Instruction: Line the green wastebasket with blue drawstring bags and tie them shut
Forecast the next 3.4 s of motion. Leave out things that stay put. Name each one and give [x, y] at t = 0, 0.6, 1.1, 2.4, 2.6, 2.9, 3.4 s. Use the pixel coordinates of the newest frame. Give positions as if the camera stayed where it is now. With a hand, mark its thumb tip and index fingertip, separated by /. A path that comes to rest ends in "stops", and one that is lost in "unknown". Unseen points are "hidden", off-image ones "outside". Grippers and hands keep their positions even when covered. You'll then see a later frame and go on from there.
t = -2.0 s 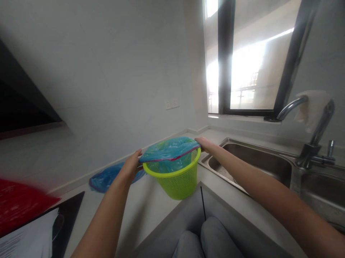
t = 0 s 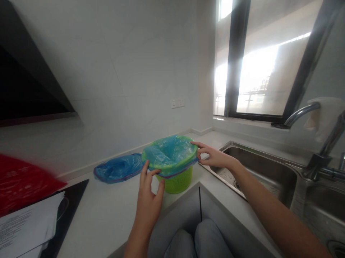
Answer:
left hand: [163, 180]/[162, 173] [161, 147]/[161, 148] unknown
right hand: [203, 163]/[202, 162] [198, 149]/[193, 150] [202, 144]/[200, 143] [198, 147]/[200, 147] [201, 143]/[201, 145] [198, 143]/[198, 144] [195, 142]/[203, 144]

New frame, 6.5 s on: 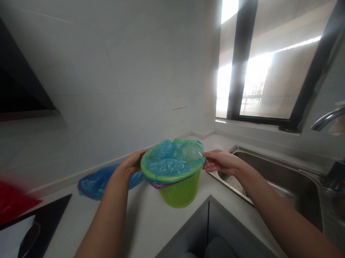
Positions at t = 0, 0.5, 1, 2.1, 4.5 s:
right hand: [200, 154]/[201, 160] [201, 150]/[202, 154] [204, 155]/[206, 155] [209, 156]/[207, 150] [198, 163]/[199, 165]

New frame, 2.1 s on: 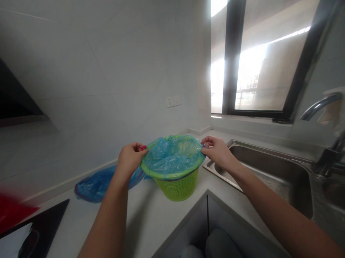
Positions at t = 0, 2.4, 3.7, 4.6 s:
blue bag with red drawstring: [174, 156] [167, 155] [170, 155] [173, 158]
right hand: [203, 151]/[201, 146] [193, 160]/[194, 161] [200, 150]/[201, 139] [205, 145]/[202, 144]

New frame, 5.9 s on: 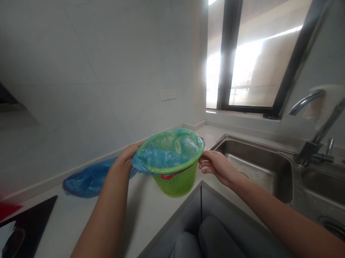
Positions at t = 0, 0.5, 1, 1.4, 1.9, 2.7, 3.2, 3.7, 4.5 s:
green plastic wastebasket: [174, 176] [174, 176] [180, 180] stops
blue bag with red drawstring: [169, 151] [170, 151] [168, 153] [169, 154] [169, 145] [177, 146] [177, 147] [177, 146] [170, 141]
right hand: [199, 154]/[200, 159] [205, 151]/[204, 152] [201, 152]/[201, 141] [197, 146]/[191, 138] [199, 133]/[204, 128] [213, 137]/[218, 136] [205, 152]/[207, 153] [208, 144]/[211, 144] [196, 110]/[197, 105]

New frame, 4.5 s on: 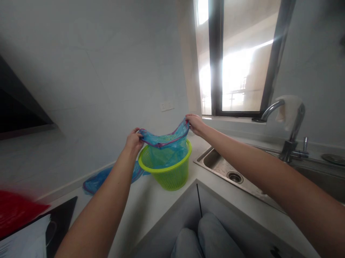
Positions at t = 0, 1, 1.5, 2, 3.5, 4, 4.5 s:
right hand: [185, 120]/[186, 117] [186, 129]/[187, 128] [196, 131]/[197, 127] [194, 126]/[197, 124] [197, 124]/[192, 125] [189, 123]/[188, 124] [199, 124]/[202, 123]

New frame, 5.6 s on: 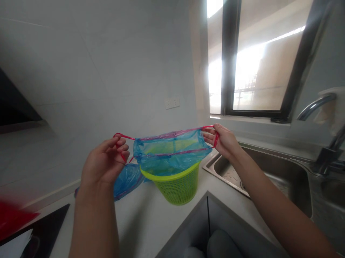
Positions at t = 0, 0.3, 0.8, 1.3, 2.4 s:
blue bag with red drawstring: [171, 152] [170, 150] [173, 150] [170, 151] [180, 157]
left hand: [122, 143]/[119, 138] [114, 144]/[115, 134] [120, 145]/[115, 138] [107, 138]/[104, 141] [170, 146]/[166, 145]
right hand: [213, 124]/[212, 126] [212, 127]/[213, 126] [222, 117]/[226, 120] [219, 120]/[221, 124] [183, 132]/[185, 134]

